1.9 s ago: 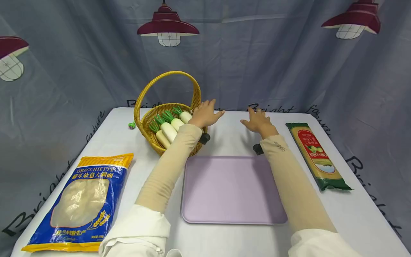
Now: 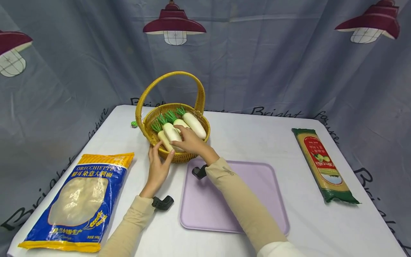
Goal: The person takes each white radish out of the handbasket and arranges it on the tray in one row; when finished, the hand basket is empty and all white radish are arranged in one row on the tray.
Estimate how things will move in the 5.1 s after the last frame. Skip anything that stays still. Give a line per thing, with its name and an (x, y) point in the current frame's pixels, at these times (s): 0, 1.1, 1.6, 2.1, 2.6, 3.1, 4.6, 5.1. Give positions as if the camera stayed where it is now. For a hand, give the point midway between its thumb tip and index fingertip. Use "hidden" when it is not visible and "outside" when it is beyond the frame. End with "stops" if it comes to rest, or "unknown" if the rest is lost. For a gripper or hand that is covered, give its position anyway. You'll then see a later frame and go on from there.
white radish with green top: (172, 136) (171, 135) (171, 135) (170, 137) (174, 128) (189, 131) (188, 197) (190, 197)
right hand: (176, 133) (172, 136) (173, 136) (173, 133) (180, 124) (197, 128) (193, 194) (196, 192)

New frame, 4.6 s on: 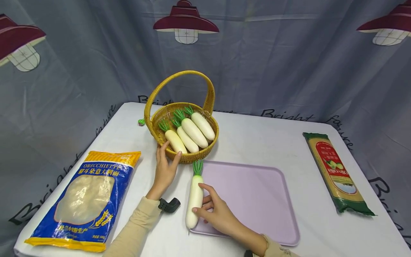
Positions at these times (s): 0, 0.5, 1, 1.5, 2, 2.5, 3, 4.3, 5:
right hand: (199, 197) (203, 195) (208, 183) (211, 151) (205, 125) (200, 119) (195, 128) (195, 128) (195, 123)

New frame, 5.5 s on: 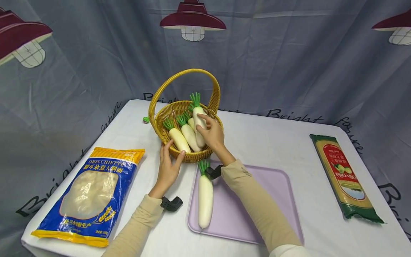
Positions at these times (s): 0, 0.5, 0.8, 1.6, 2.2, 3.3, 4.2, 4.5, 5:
white radish with green top: (200, 124) (199, 122) (201, 126) (225, 185) (219, 202) (221, 203) (225, 204) stops
right hand: (201, 119) (205, 115) (209, 117) (233, 176) (225, 193) (229, 190) (235, 166) (234, 148) (225, 127)

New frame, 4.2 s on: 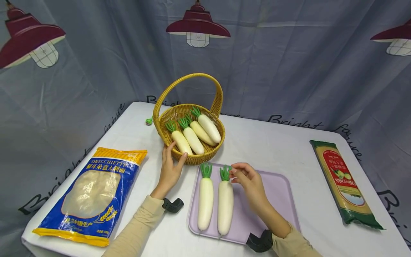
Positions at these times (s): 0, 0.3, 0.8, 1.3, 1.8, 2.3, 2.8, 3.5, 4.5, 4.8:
right hand: (236, 169) (235, 151) (227, 130) (220, 123) (215, 119) (213, 122) (214, 122) (210, 123) (209, 125) (213, 126)

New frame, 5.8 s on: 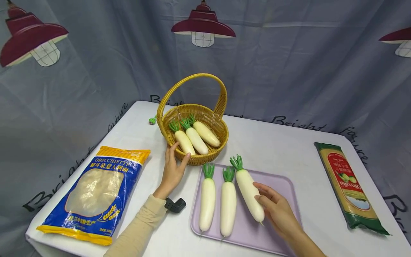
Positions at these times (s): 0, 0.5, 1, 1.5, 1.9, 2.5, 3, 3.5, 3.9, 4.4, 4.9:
white radish with green top: (249, 193) (247, 207) (237, 209) (240, 209) stops
right hand: (259, 190) (255, 205) (250, 205) (252, 201) (253, 191) (232, 153) (217, 123) (214, 115) (209, 119) (209, 126) (212, 130)

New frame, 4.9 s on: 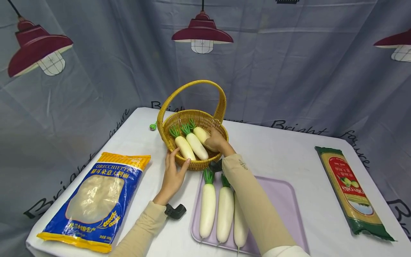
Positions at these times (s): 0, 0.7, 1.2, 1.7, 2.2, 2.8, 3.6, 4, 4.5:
yellowish white radish with green top: (204, 137) (204, 137) (204, 136) (204, 136) (204, 135) (203, 133) (207, 133) (223, 142) (258, 174)
right hand: (212, 135) (210, 135) (208, 136) (207, 135) (208, 133) (209, 130) (217, 129) (237, 139) (271, 173)

